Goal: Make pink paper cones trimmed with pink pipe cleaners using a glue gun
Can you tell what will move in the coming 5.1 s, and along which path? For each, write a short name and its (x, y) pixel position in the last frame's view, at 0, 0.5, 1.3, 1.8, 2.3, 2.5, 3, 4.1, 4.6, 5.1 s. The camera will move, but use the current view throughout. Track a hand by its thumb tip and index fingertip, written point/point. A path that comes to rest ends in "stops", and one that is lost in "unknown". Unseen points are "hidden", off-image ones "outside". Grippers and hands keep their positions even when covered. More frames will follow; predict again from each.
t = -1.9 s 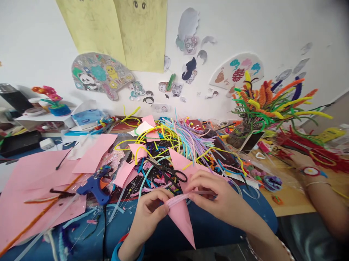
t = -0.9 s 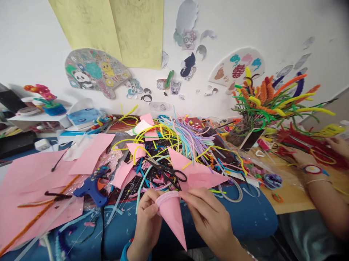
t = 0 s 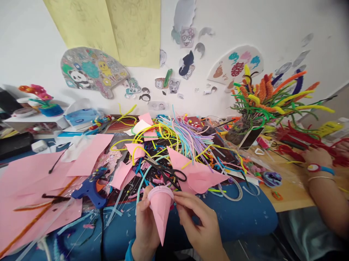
pink paper cone: (161, 209) (163, 218) (179, 245) (193, 240) (188, 230) (186, 227) (179, 220) (184, 228) (185, 216) (183, 213)
pale pink pipe cleaner trim: (161, 191) (163, 197) (178, 223) (186, 220) (182, 209) (180, 206) (173, 200) (178, 209) (182, 198) (178, 196)
left hand: (152, 196)/(152, 198) (150, 205)/(157, 202) (171, 226)/(177, 225) (183, 221)/(185, 229) (175, 214)/(178, 221) (172, 212)/(175, 219) (164, 206)/(168, 211) (183, 210)/(185, 211) (180, 201)/(178, 200) (173, 197)/(174, 199)
right hand: (180, 207)/(171, 201) (179, 204)/(179, 204) (189, 226)/(197, 205) (195, 218)/(195, 212) (194, 203)/(193, 208) (196, 199)/(187, 205) (193, 205)/(179, 202) (184, 205)/(183, 212) (188, 195)/(184, 196) (185, 194)/(181, 196)

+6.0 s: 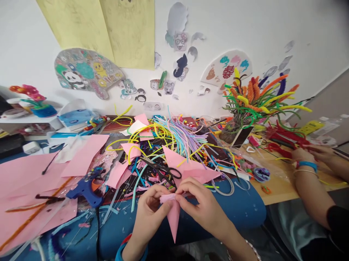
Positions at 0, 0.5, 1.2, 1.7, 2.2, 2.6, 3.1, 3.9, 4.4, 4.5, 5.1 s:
pink paper cone: (173, 215) (173, 215) (170, 214) (169, 217) (178, 222) (179, 225) (180, 221) (182, 213) (181, 212) (181, 212) (179, 214)
pale pink pipe cleaner trim: (168, 197) (168, 197) (168, 197) (169, 201) (173, 205) (171, 209) (170, 207) (171, 202) stops
left hand: (173, 199)/(170, 197) (174, 198)/(171, 198) (170, 193)/(170, 198) (166, 201)/(169, 199) (171, 211)/(179, 202) (168, 217)/(177, 202) (170, 216)/(177, 200) (171, 216)/(172, 193) (170, 214)/(170, 192) (167, 213)/(170, 192) (167, 208)/(168, 192)
right hand: (177, 194)/(176, 198) (177, 196)/(176, 201) (174, 197)/(173, 202) (175, 199)/(174, 204) (179, 200)/(179, 204) (178, 202)/(178, 206) (176, 198)/(178, 203) (178, 192)/(180, 197) stops

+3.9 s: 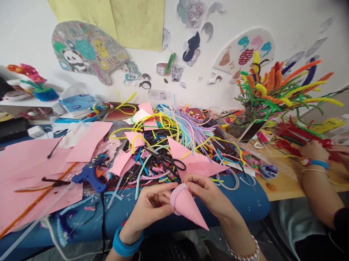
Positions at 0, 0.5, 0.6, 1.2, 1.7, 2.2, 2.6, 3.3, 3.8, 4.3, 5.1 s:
pink paper cone: (188, 205) (187, 204) (186, 204) (185, 206) (185, 207) (188, 211) (190, 219) (184, 223) (182, 224) (153, 202) (127, 176)
pale pink pipe cleaner trim: (176, 194) (175, 192) (175, 192) (176, 192) (178, 192) (180, 195) (181, 203) (182, 205) (180, 208) (152, 184) (117, 170)
black scissors: (169, 162) (169, 162) (169, 162) (169, 162) (169, 162) (169, 162) (169, 162) (169, 162) (169, 162) (169, 162) (177, 150)
left hand: (176, 208)/(178, 185) (175, 206)/(176, 184) (173, 205)/(176, 184) (172, 200)/(174, 183) (174, 199)/(175, 183) (175, 201)/(179, 187) (175, 211)/(182, 195) (181, 204)/(177, 211) (180, 206)/(178, 213) (142, 197)/(144, 199) (113, 183)/(115, 179)
right hand: (184, 184)/(185, 189) (183, 184)/(185, 189) (183, 183)/(185, 189) (183, 184)/(184, 190) (184, 183)/(185, 189) (188, 187)/(186, 192) (187, 192)/(188, 198) (183, 202)/(182, 204) (180, 207)/(180, 210) (182, 176)/(175, 174) (183, 162)/(185, 153)

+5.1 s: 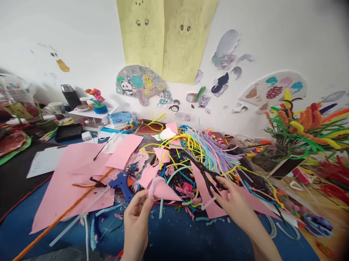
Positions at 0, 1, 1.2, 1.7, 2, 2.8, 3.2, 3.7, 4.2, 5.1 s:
pink paper cone: (162, 191) (169, 194) (168, 195) (169, 190) (170, 191) (184, 208) (192, 224) (192, 245) (174, 238) (185, 252)
pale pink pipe cleaner trim: (154, 183) (165, 177) (163, 177) (161, 183) (162, 183) (178, 196) (184, 211) (188, 223) (182, 219) (185, 232)
black scissors: (206, 174) (186, 186) (184, 187) (188, 190) (188, 184) (190, 185) stops
left hand: (152, 195)/(151, 191) (161, 187)/(162, 189) (160, 186)/(161, 190) (161, 186)/(162, 188) (162, 187)/(163, 188) (173, 203)/(174, 203) (179, 219)/(180, 222) (177, 225)/(178, 234) (173, 217)/(170, 218) (184, 227)/(184, 236)
right hand: (212, 188)/(213, 178) (200, 191)/(201, 190) (200, 190)/(203, 192) (202, 193)/(205, 201) (198, 190)/(205, 193) (183, 217)/(181, 187) (197, 223)/(188, 202) (195, 224)/(191, 221) (204, 243)/(191, 215) (192, 234)/(186, 225)

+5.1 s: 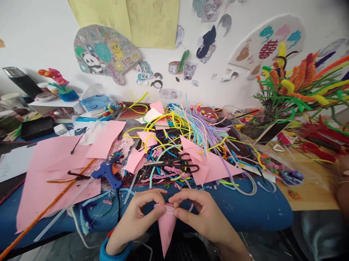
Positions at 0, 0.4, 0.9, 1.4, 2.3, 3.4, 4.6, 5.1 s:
pink paper cone: (166, 226) (170, 221) (171, 223) (167, 208) (168, 226) (177, 222) (114, 238) outside
pale pink pipe cleaner trim: (167, 209) (171, 202) (173, 204) (172, 194) (166, 205) (172, 223) (100, 244) outside
left hand: (166, 204)/(166, 212) (160, 198)/(165, 204) (168, 199)/(167, 204) (164, 189)/(164, 192) (157, 216)/(158, 219) (169, 229)/(170, 227) (96, 254)/(97, 254) outside
right hand: (173, 210)/(167, 203) (176, 211)/(172, 206) (175, 210)/(172, 209) (179, 201)/(172, 190) (166, 199)/(157, 188) (187, 226)/(179, 233) (130, 188)/(125, 180) (105, 185)/(111, 171)

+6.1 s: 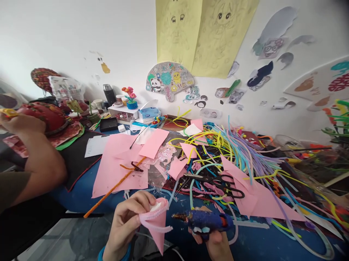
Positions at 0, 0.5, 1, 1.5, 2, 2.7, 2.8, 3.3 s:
pink paper cone: (156, 225) (167, 228) (165, 215) (165, 216) (166, 214) (167, 225) stops
pale pink pipe cleaner trim: (151, 217) (160, 224) (159, 226) (159, 229) (160, 225) (166, 204) stops
blue glue gun: (206, 220) (206, 233) (206, 236) (204, 240) (203, 243) (204, 229) (204, 229) (202, 223)
left hand: (140, 217)/(144, 218) (152, 223)/(157, 219) (152, 220)/(155, 224) (151, 225)/(156, 228) (154, 222)/(157, 222) (155, 206)/(158, 210) (156, 206)/(158, 210) (159, 205)/(160, 211)
right hand: (213, 236)/(193, 227) (212, 259)/(194, 237) outside/(195, 241) outside/(196, 245) outside/(196, 245) (212, 251)/(196, 234) (211, 250)/(195, 234) (204, 232)/(196, 235)

